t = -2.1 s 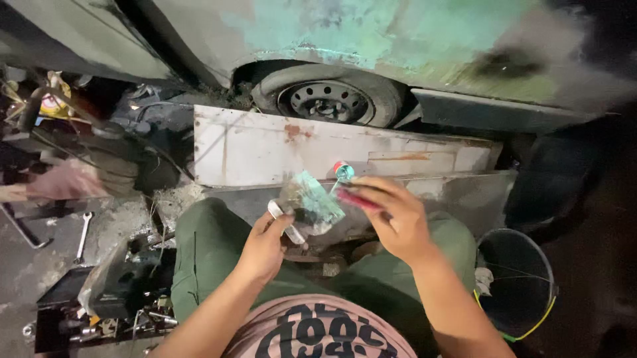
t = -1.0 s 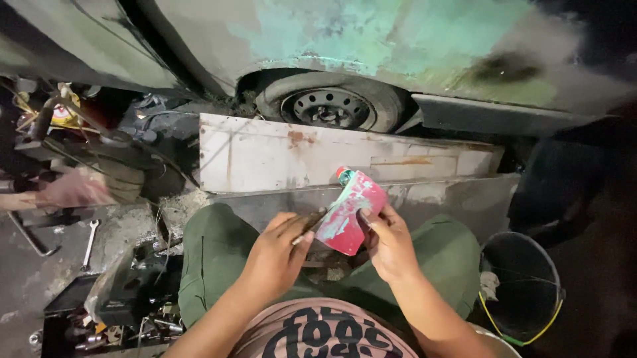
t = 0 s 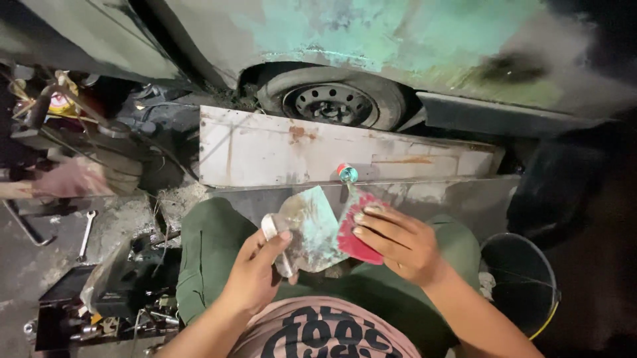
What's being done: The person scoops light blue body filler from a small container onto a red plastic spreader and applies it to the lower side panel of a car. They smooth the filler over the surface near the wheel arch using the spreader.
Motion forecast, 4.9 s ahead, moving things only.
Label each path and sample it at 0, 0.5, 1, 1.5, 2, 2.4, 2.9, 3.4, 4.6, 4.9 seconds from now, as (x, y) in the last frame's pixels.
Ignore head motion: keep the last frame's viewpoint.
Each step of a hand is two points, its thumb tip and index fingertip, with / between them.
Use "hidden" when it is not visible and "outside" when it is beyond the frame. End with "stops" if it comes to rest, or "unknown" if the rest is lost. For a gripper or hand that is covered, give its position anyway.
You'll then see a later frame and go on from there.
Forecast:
red plastic spreader: (362, 229) (352, 216) (369, 205) (347, 217) (355, 206) (360, 198) (372, 179) (358, 197) (394, 111) outside
wide metal scraper: (307, 231) (315, 233) (299, 218) (310, 226) (312, 209) (328, 194) (315, 214) (311, 197) (277, 94) (283, 42)
left hand: (287, 232)/(290, 238) (305, 245)/(319, 221) (290, 226)/(291, 215) (299, 224)/(296, 232) (288, 222)/(299, 223) (324, 209)/(320, 211) (310, 227)/(309, 219) (297, 201)/(307, 200) (268, 101)/(271, 96) (279, 58)/(263, 67)
right hand: (371, 247)/(358, 233) (369, 215)/(366, 207) (377, 207)/(382, 194) (354, 229)/(346, 223) (379, 236)/(365, 224) (377, 197)/(374, 185) (387, 182)/(387, 170) (368, 210)/(358, 198) (398, 117)/(394, 114) outside

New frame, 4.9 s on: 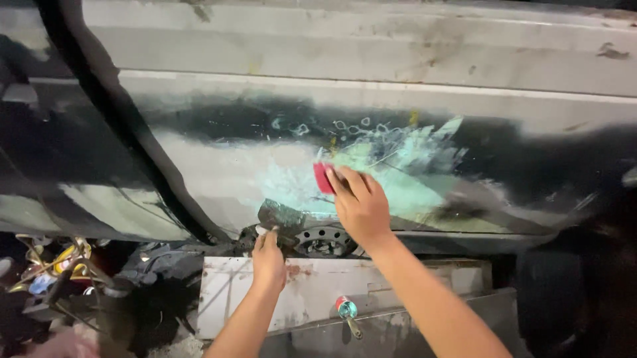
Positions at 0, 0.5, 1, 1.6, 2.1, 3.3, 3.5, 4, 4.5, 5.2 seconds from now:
red plastic spreader: (324, 178) (328, 191) (322, 221) (336, 151) (323, 157) (328, 212) (333, 190) (349, 160) (336, 181) (340, 184)
wide metal scraper: (280, 219) (284, 216) (268, 260) (269, 247) (281, 229) (287, 231) (298, 208) (279, 174) (280, 194) (286, 233)
left hand: (277, 234)/(264, 235) (282, 210)/(273, 219) (259, 267)/(263, 261) (260, 252)/(263, 248) (271, 232)/(275, 240) (280, 227)/(283, 230) (283, 196)/(287, 200) (274, 170)/(280, 173) (270, 215)/(278, 195) (284, 249)/(292, 229)
right hand: (339, 186)/(328, 171) (327, 195)/(316, 187) (330, 217)/(328, 218) (345, 147)/(334, 150) (314, 161)/(307, 154) (338, 206)/(336, 211) (343, 181)/(339, 189) (359, 155)/(362, 160) (338, 179)/(322, 174) (340, 189)/(323, 180)

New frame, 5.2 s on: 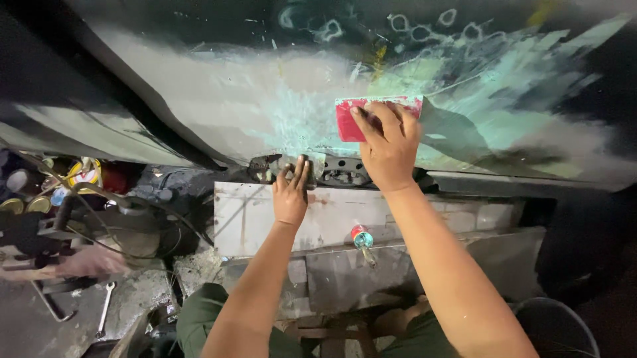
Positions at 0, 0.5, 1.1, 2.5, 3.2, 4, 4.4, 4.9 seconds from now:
red plastic spreader: (376, 117) (306, 168) (306, 112) (333, 217) (333, 279) (322, 266) (323, 262) (322, 257)
wide metal scraper: (301, 166) (277, 241) (270, 267) (267, 269) (296, 269) (304, 249) (308, 243) (308, 240)
left hand: (298, 183)/(307, 162) (270, 244)/(270, 243) (263, 268)/(269, 270) (260, 274)/(265, 278) (295, 289)/(293, 270) (312, 270)/(306, 255) (316, 260)/(309, 250) (315, 255)/(310, 250)
right hand: (375, 124)/(352, 111) (311, 169)/(312, 170) (314, 109)/(321, 114) (335, 218)/(338, 218) (343, 285)/(344, 278) (362, 271)/(371, 263) (367, 259)/(376, 259) (371, 252)/(373, 245)

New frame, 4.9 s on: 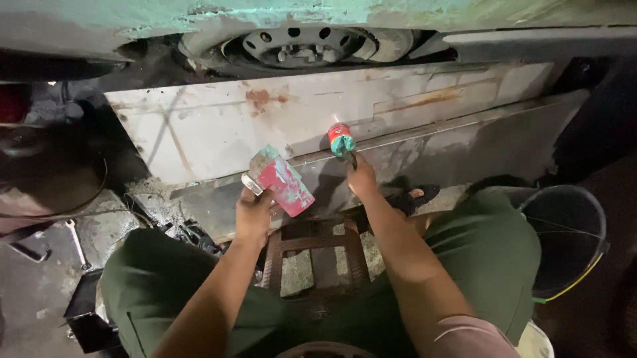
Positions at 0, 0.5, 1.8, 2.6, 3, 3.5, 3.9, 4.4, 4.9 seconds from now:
red plastic spreader: (286, 187) (287, 187) (280, 185) (278, 290) outside outside outside (264, 338) outside
wide metal scraper: (262, 167) (259, 168) (250, 169) (254, 242) (231, 347) outside outside (254, 318) (243, 357)
narrow putty knife with yellowish handle: (350, 159) (345, 156) (354, 159) (343, 233) (356, 295) (367, 289) (354, 312) (372, 301) (357, 308)
left hand: (275, 187)/(268, 179) (273, 186)/(265, 176) (263, 190)/(253, 181) (254, 280)/(258, 262) outside/(246, 354) outside outside (257, 357)/outside outside
right hand: (352, 165)/(355, 152) (343, 155)/(345, 150) (360, 163)/(362, 157) (364, 274)/(349, 253) outside/(367, 357) outside/(358, 342) outside outside outside

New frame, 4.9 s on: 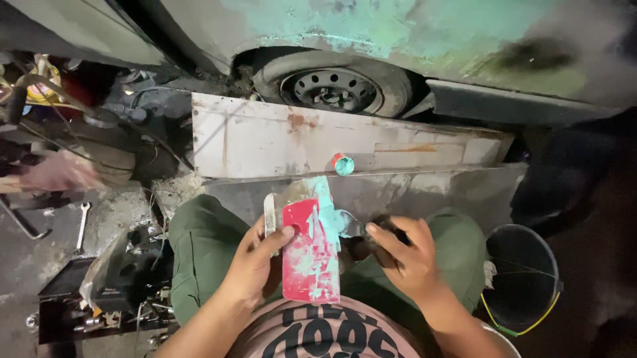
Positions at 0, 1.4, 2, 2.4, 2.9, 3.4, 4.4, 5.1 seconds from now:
red plastic spreader: (311, 251) (318, 248) (305, 219) (308, 233) (312, 248) (305, 225) (315, 240) (316, 260)
wide metal scraper: (299, 196) (297, 197) (294, 199) (309, 225) (295, 197) (290, 204) (313, 231) (298, 204)
narrow putty knife with yellowish handle: (362, 230) (354, 228) (363, 242) (358, 229) (354, 231) (362, 247) (353, 245) (359, 246)
left hand: (290, 229)/(295, 214) (294, 232)/(296, 213) (297, 229)/(287, 244) (307, 243)/(306, 229) (289, 230)/(293, 213) (294, 236)/(288, 256) (311, 256)/(311, 241) (293, 241)/(298, 225)
right hand: (380, 239)/(373, 230) (371, 238)/(367, 225) (375, 249)/(362, 241) (371, 234)/(357, 232) (372, 243)/(366, 228) (375, 253)/(360, 249) (367, 247)/(351, 246) (380, 257)/(372, 244)

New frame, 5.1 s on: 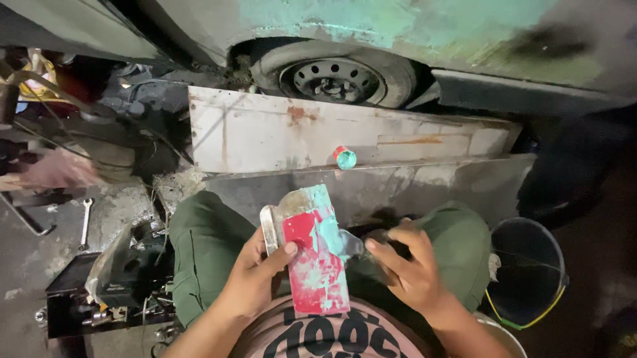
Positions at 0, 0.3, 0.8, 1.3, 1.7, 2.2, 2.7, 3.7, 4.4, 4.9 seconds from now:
red plastic spreader: (316, 263) (312, 236) (320, 247) (315, 242) (321, 261) (314, 237) (323, 245) (312, 234) (317, 242) (321, 257)
wide metal scraper: (297, 206) (280, 194) (313, 231) (305, 216) (303, 206) (294, 211) (319, 235) (278, 193) (316, 229) (298, 205)
narrow putty knife with yellowish handle: (360, 247) (396, 243) (366, 249) (367, 249) (361, 244) (377, 250) (363, 250) (389, 243) (358, 236) (354, 238)
left hand: (291, 245)/(297, 227) (286, 235)/(289, 214) (312, 258)/(320, 247) (309, 248)/(305, 254) (297, 245)/(304, 224) (298, 245)/(270, 271) (320, 260)/(320, 249) (285, 231)/(286, 213) (314, 255)/(309, 248) (297, 242)/(301, 216)
right hand: (382, 258)/(374, 245) (406, 257)/(398, 236) (381, 252)/(365, 248) (383, 253)/(364, 243) (380, 253)/(373, 244) (392, 254)/(377, 248) (376, 251)/(361, 246) (394, 257)/(395, 235) (371, 236)/(364, 254) (373, 247)/(365, 237)

